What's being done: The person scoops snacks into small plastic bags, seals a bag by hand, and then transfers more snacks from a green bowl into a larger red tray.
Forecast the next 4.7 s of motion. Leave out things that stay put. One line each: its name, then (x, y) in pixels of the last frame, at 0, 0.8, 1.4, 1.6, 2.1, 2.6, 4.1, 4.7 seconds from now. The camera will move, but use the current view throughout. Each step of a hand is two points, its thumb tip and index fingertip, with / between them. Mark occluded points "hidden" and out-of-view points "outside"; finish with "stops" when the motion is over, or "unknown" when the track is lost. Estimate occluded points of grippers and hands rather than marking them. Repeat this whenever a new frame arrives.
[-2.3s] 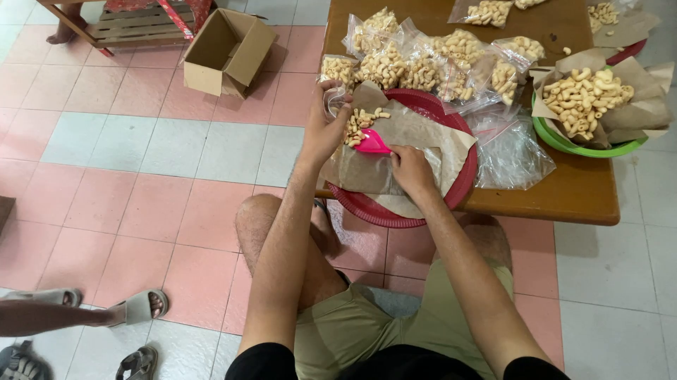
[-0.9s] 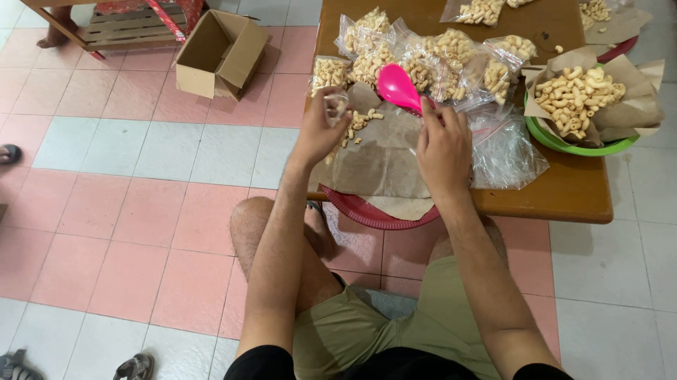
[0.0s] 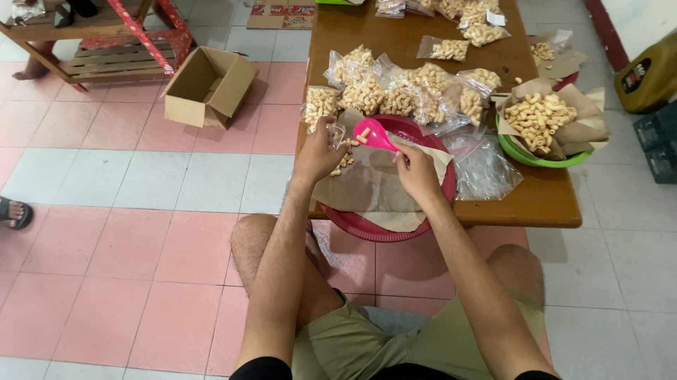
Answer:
pink plastic spoon: (377, 137) (394, 149) (363, 155) (368, 137) (370, 114) (398, 110) (367, 144) (353, 143)
small clear zip bag of snacks: (335, 137) (337, 127) (330, 126) (329, 128) (345, 134) (359, 125) (332, 126) (332, 120)
left hand: (350, 149)/(335, 124) (353, 137)/(338, 111) (345, 134)/(334, 109) (344, 140)/(331, 114) (368, 136)/(350, 115) (378, 130)/(352, 99) (340, 128)/(332, 105) (340, 124)/(331, 99)
right hand: (398, 155)/(390, 144) (416, 156)/(412, 159) (380, 156)/(372, 156) (390, 146)/(382, 143) (403, 136)/(390, 120) (424, 129)/(417, 118) (387, 150)/(382, 148) (381, 157)/(374, 152)

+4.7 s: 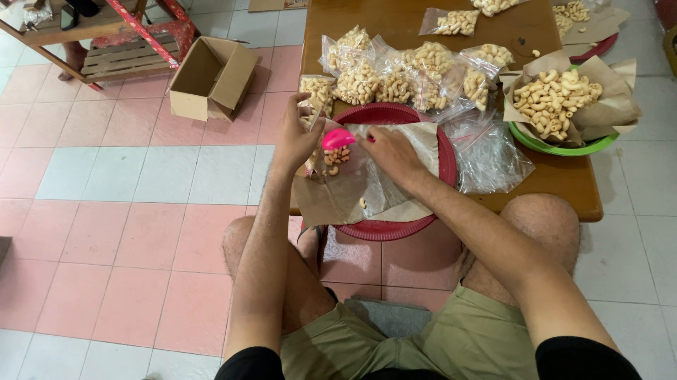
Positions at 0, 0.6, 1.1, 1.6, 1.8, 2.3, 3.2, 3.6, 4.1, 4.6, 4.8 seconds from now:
pink plastic spoon: (341, 139) (384, 127) (380, 153) (365, 200) (366, 207) (380, 127) (401, 167) (374, 144) (355, 194) (384, 206) (382, 210)
small clear zip bag of snacks: (313, 118) (318, 119) (325, 128) (330, 129) (331, 130) (334, 131) (329, 120) (330, 125) (329, 125) (335, 126) (339, 127)
left hand: (322, 122)/(310, 96) (332, 126)/(321, 99) (338, 134)/(330, 107) (343, 136)/(335, 108) (343, 136)/(335, 108) (348, 137)/(338, 108) (344, 122)/(323, 85) (347, 126)/(328, 88) (345, 128)/(328, 95) (352, 130)/(334, 98) (353, 133)/(337, 94)
right hand: (371, 153)/(364, 148) (409, 141)/(405, 137) (410, 154)/(400, 157) (391, 189)/(384, 192) (391, 191)/(384, 197) (423, 128)/(407, 129) (428, 156)/(429, 165) (395, 153)/(391, 152) (383, 184)/(373, 182) (410, 189)/(401, 192) (408, 195)/(399, 197)

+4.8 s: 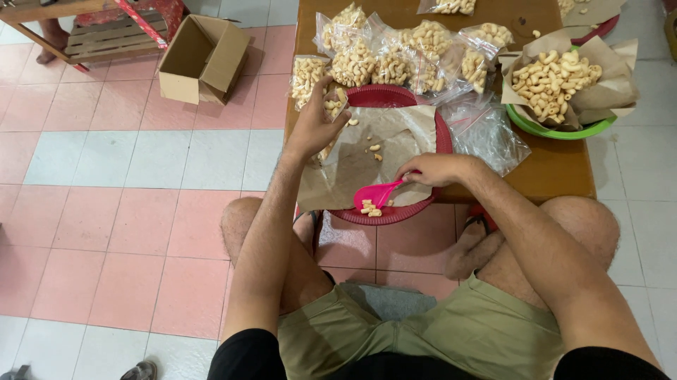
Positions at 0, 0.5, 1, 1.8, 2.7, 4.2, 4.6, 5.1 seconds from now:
pink plastic spoon: (378, 194) (375, 172) (385, 99) (400, 56) (420, 143) stops
small clear zip bag of snacks: (334, 109) (333, 108) (343, 112) (367, 113) (377, 116) (388, 127) (387, 126) (382, 114)
left hand: (349, 115)/(332, 74) (348, 117)/(333, 77) (361, 125)/(348, 84) (376, 112)/(360, 67) (392, 114)/(383, 53) (370, 113)/(358, 123) (368, 103)/(364, 108) (359, 92)/(356, 88)
right hand: (404, 179)/(395, 182) (414, 156)/(405, 161) (435, 96)/(420, 97) (433, 76)/(422, 64) (371, 150)/(374, 133) (389, 110)/(392, 120) (395, 103)/(399, 111) (395, 105)/(406, 98)

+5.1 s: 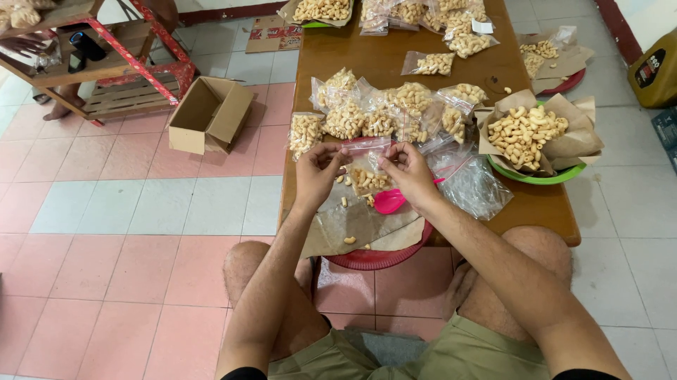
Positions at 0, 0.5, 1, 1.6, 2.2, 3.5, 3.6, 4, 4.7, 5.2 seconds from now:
pink plastic spoon: (394, 199) (394, 199) (394, 199) (394, 199) (394, 199) (394, 199) (394, 199) (394, 199) (394, 199) (394, 173)
small clear zip bag of snacks: (366, 171) (367, 179) (360, 169) (391, 172) (457, 123) stops
green paper-lined bowl of snacks: (533, 139) (533, 139) (533, 139) (533, 139) (533, 139) (541, 141) (540, 133) (418, 149) (331, 156) (322, 163)
left hand: (346, 151)/(344, 147) (365, 161)/(366, 159) (344, 148)/(345, 146) (359, 158)/(356, 149) (351, 159)/(346, 149) (342, 165)/(334, 164) (344, 166)/(338, 167) (351, 165)/(356, 161) (293, 165)/(311, 166) (274, 175)/(276, 182)
right hand: (380, 161)/(390, 154) (368, 164)/(368, 160) (384, 156)/(389, 154) (415, 158)/(403, 161) (486, 118)/(487, 109) (588, 160)/(598, 165) (590, 152)/(599, 150) (472, 151)/(484, 143) (420, 134)/(406, 141) (425, 178)/(420, 170)

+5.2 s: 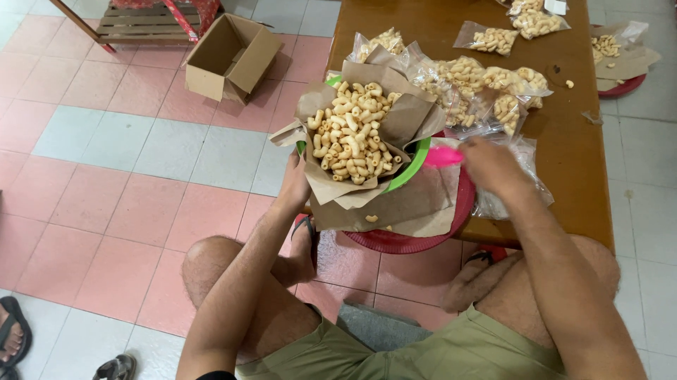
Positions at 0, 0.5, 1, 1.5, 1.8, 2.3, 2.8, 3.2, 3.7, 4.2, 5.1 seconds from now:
pink plastic spoon: (444, 157) (424, 131) (520, 122) (442, 113) (417, 116) (387, 127) (410, 116) (419, 148) (436, 134) (411, 146) (421, 154)
green paper-lined bowl of snacks: (363, 133) (367, 144) (362, 133) (361, 146) (364, 148) (357, 133) (363, 138) (368, 150) (382, 144) (380, 140) (385, 144)
left hand: (311, 138)/(307, 145) (325, 148)/(331, 153) (307, 140)/(301, 141) (315, 142)/(309, 157) (314, 137)/(303, 139) (315, 129)/(308, 142) (317, 123)/(308, 137) (324, 143)/(319, 148) (336, 138)/(334, 141) stops
right hand: (465, 167)/(460, 157) (420, 134)/(408, 125) (465, 124)/(461, 122) (458, 128)/(445, 113) (438, 131)/(431, 116) (420, 143)/(402, 133) (437, 134)/(421, 118) (441, 155)/(423, 143) (452, 150)/(437, 126) (440, 158)/(420, 144) (443, 163)/(423, 146)

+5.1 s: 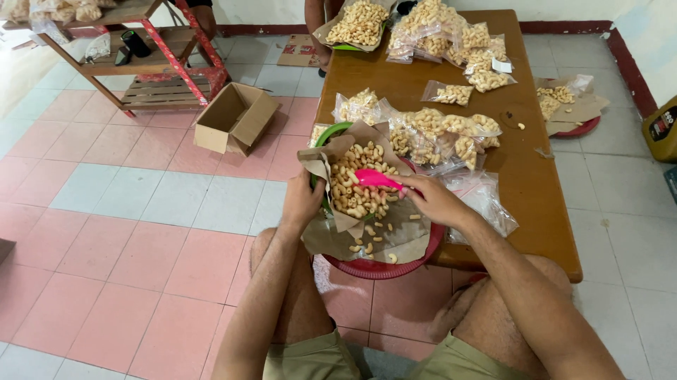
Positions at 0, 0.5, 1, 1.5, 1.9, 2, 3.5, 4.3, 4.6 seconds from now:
pink plastic spoon: (379, 179) (392, 162) (369, 181) (362, 185) (361, 187) (366, 184) (373, 189) (399, 159) (386, 164)
right hand: (406, 190)/(389, 177) (415, 186)/(401, 165) (400, 198)/(382, 183) (394, 202)/(375, 186) (392, 203)/(375, 189) (396, 200)/(379, 187) (400, 206)/(391, 202) (412, 180)/(405, 179) (409, 184)/(402, 184)

